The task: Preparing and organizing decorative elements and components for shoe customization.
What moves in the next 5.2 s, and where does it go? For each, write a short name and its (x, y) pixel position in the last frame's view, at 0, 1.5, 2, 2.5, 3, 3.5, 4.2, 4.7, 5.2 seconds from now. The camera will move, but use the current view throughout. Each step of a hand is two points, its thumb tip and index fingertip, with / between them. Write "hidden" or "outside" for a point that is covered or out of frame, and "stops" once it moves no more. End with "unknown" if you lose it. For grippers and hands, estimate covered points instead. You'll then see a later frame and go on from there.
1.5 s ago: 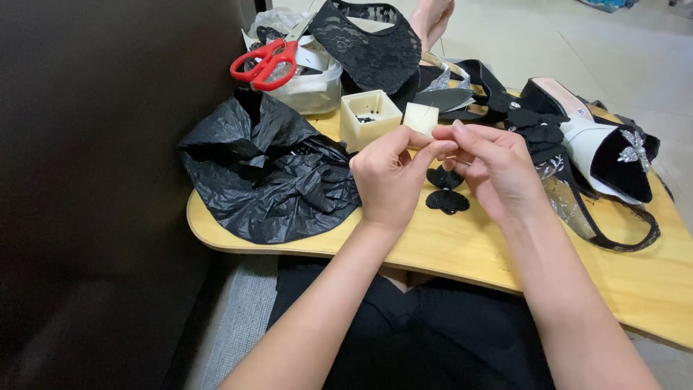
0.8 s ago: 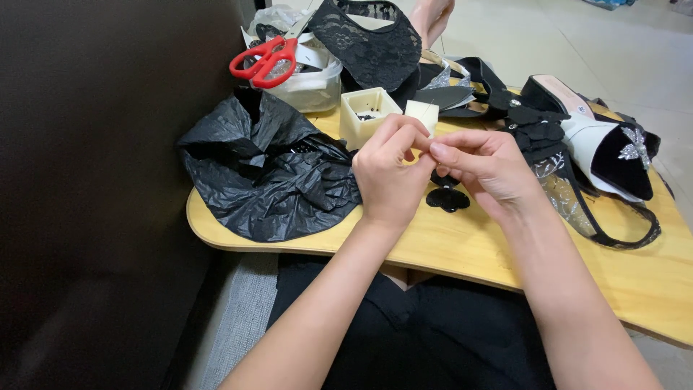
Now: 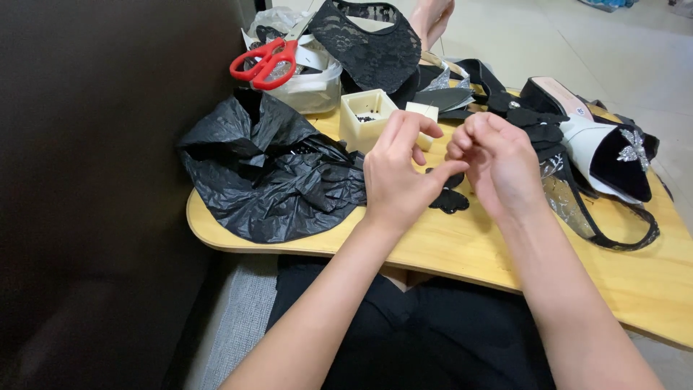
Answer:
black fabric butterfly ornament: (449, 192) (451, 195) (446, 202) (450, 210) stops
left hand: (466, 161)/(438, 137) (459, 145)/(441, 139) (438, 132)/(430, 140) (438, 139)/(428, 149) (410, 119)/(416, 134) (423, 121)/(426, 152) (350, 72)/(349, 94) (273, 88)/(269, 69) (234, 52)/(229, 62)
right hand: (475, 117)/(468, 130) (441, 145)/(443, 142) (430, 165)/(451, 196) (568, 94)/(579, 84) (508, 109)/(500, 111) (478, 121)/(464, 132) (448, 141)/(438, 152) (445, 143)/(435, 155) (438, 147)/(432, 157)

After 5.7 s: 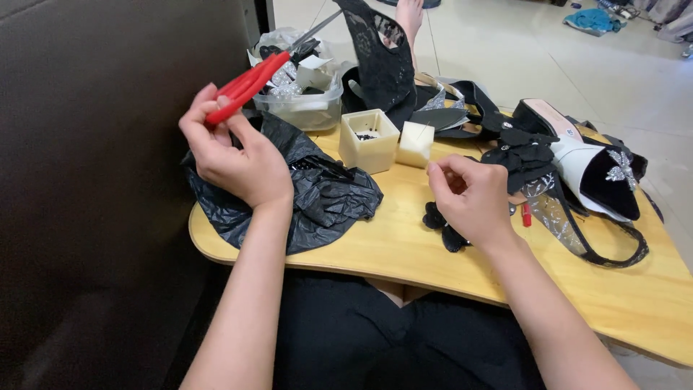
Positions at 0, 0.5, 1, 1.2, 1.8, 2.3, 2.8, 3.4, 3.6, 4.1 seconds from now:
red-handled scissors: (269, 68) (268, 90) (257, 84) (258, 90) (284, 91) (417, 159) (428, 165) (417, 194) (413, 198) (413, 200)
black lace shoe upper: (381, 56) (370, 70) (379, 63) (378, 64) (371, 78) stops
left hand: (223, 93)/(219, 100) (228, 103)/(230, 115) (210, 118)/(210, 121) (210, 122)/(210, 128) (251, 115)/(247, 119) (369, 128)/(365, 140) (380, 140)/(379, 148) (358, 155)/(374, 160) (393, 164)/(397, 180) (392, 188)/(379, 196)
right hand: (436, 166)/(429, 177) (434, 168)/(428, 177) (434, 169)/(426, 175) (432, 169)/(426, 175) (429, 172)/(430, 179) (462, 155)/(459, 172) (445, 174)/(435, 160) (436, 203)/(426, 188) (432, 208)/(428, 189) (430, 208)/(425, 189)

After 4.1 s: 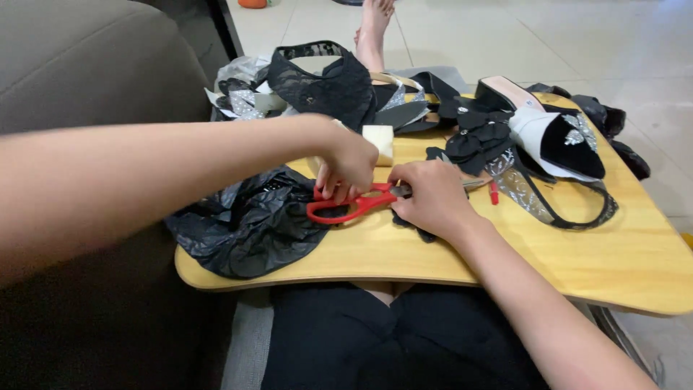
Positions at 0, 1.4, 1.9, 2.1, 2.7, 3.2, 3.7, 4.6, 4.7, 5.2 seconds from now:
red-handled scissors: (376, 196) (380, 190) (382, 191) (383, 189) (387, 180) (385, 179) (384, 180) (384, 182) (384, 182) (383, 174)
left hand: (353, 188)/(345, 197) (335, 228)/(333, 182) (331, 236)/(335, 190) (336, 238)/(339, 186) (331, 223)/(343, 167) (348, 214)/(335, 173) (333, 203)/(330, 177) (333, 209)/(327, 177) (332, 207)/(324, 174) (340, 201)/(326, 173)
right hand: (398, 200)/(391, 184) (397, 197)/(394, 191) (399, 190)/(396, 184) (401, 187)/(397, 181) (377, 193)/(392, 170) (368, 197)/(391, 167) (368, 200)/(389, 168) (365, 200)/(386, 167) (364, 200)/(387, 166) (368, 197)/(400, 166)

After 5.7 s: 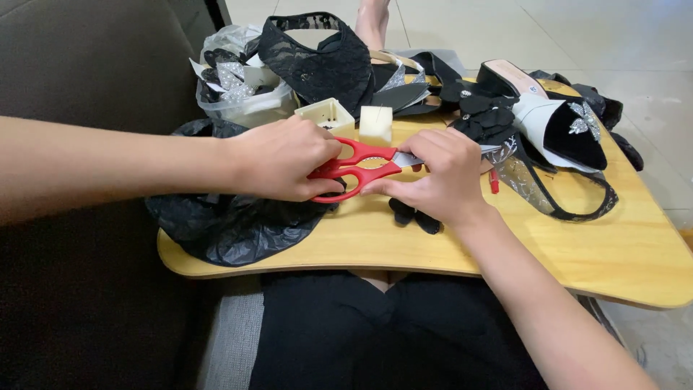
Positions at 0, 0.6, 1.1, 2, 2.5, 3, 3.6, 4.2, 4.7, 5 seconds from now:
red-handled scissors: (380, 161) (376, 168) (376, 170) (428, 158) (426, 157) stops
left hand: (336, 189)/(320, 165) (311, 186)/(311, 164) (317, 191)/(315, 171) (325, 189)/(350, 173) (297, 188)/(312, 175) (327, 189)/(329, 182) (336, 180)/(333, 174) (340, 183)/(331, 175) (335, 180)/(330, 175) (302, 189)/(299, 183)
right hand: (360, 185)/(398, 154) (357, 189)/(395, 162) (358, 192)/(396, 165) (447, 118)/(461, 144) (442, 122)/(449, 126) (438, 127)/(446, 131) (444, 127)/(448, 134) (448, 127)/(451, 134) (445, 128)/(448, 136) (442, 130)/(445, 138)

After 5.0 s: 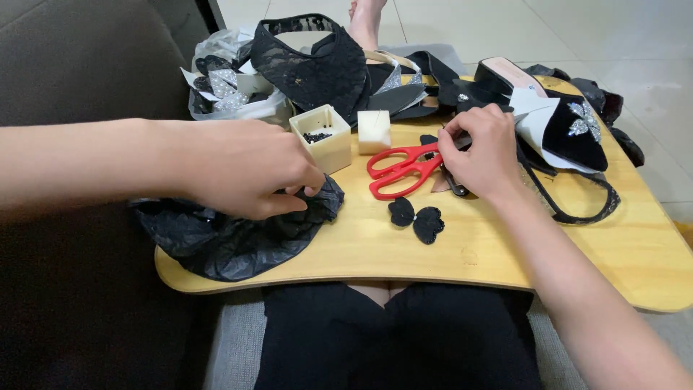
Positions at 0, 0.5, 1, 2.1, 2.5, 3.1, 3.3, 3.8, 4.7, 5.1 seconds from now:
red-handled scissors: (424, 159) (425, 158) (425, 159) (420, 159) (419, 156) (418, 156) (394, 168) stops
black lace shoe upper: (311, 64) (311, 64) (311, 64) (311, 64) (311, 64) (311, 64) (311, 64) (296, 47) (293, 50) (277, 34)
clear plastic tub lined with a bag: (235, 94) (235, 94) (235, 94) (235, 94) (235, 94) (235, 94) (235, 94) (235, 94) (221, 91) (216, 85)
left hand: (297, 203)/(294, 196) (313, 208)/(303, 205) (322, 132)/(287, 153) (320, 218)/(296, 210) (327, 122)/(299, 132) (292, 91)/(275, 102) (262, 108)/(253, 125) (269, 125)/(264, 136) (238, 131)/(220, 117) (232, 132)/(224, 122)
right hand: (442, 133)/(446, 141) (444, 133)/(448, 140) (446, 131)/(449, 139) (441, 129)/(443, 139) (438, 128)/(441, 137) (432, 117)/(433, 128) (404, 104)/(405, 114) (310, 61)/(308, 41) (298, 64)/(291, 54) (269, 99)/(256, 85)

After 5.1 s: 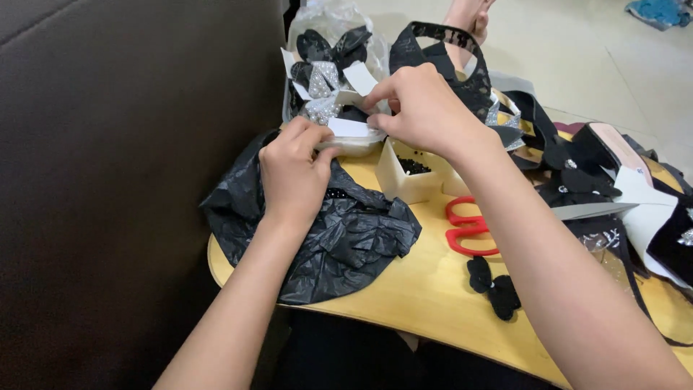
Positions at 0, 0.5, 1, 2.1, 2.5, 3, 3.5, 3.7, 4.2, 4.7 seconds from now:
clear plastic tub lined with a bag: (334, 97) (337, 90) (333, 88) (328, 103) (330, 107) (328, 106) (341, 114) (329, 110) (338, 116) (338, 116)
bunch of black and silver bows on cards: (327, 79) (329, 77) (322, 87) (319, 97) (317, 96) (318, 94) (349, 85) (339, 91) (342, 98) (348, 95)
black thread spool with yellow ends: hidden hidden hidden hidden hidden hidden (371, 40) (455, 41) (533, 168) (532, 216)
left hand: (331, 149)/(329, 139) (327, 152)/(326, 149) (325, 152)/(325, 149) (323, 152)/(324, 134) (326, 152)/(323, 129) (326, 153)/(323, 127) (364, 90)/(340, 39) (368, 106)/(344, 81) (358, 115)/(325, 69) (350, 98)/(341, 77)
right hand: (378, 124)/(367, 104) (374, 105)/(383, 104) (336, 115)/(323, 51) (352, 90)/(341, 84) (348, 93)/(355, 94) (330, 85)/(329, 66) (383, 44)/(380, 33) (469, 41)/(470, 22) (551, 171)/(552, 153) (539, 217)/(559, 207)

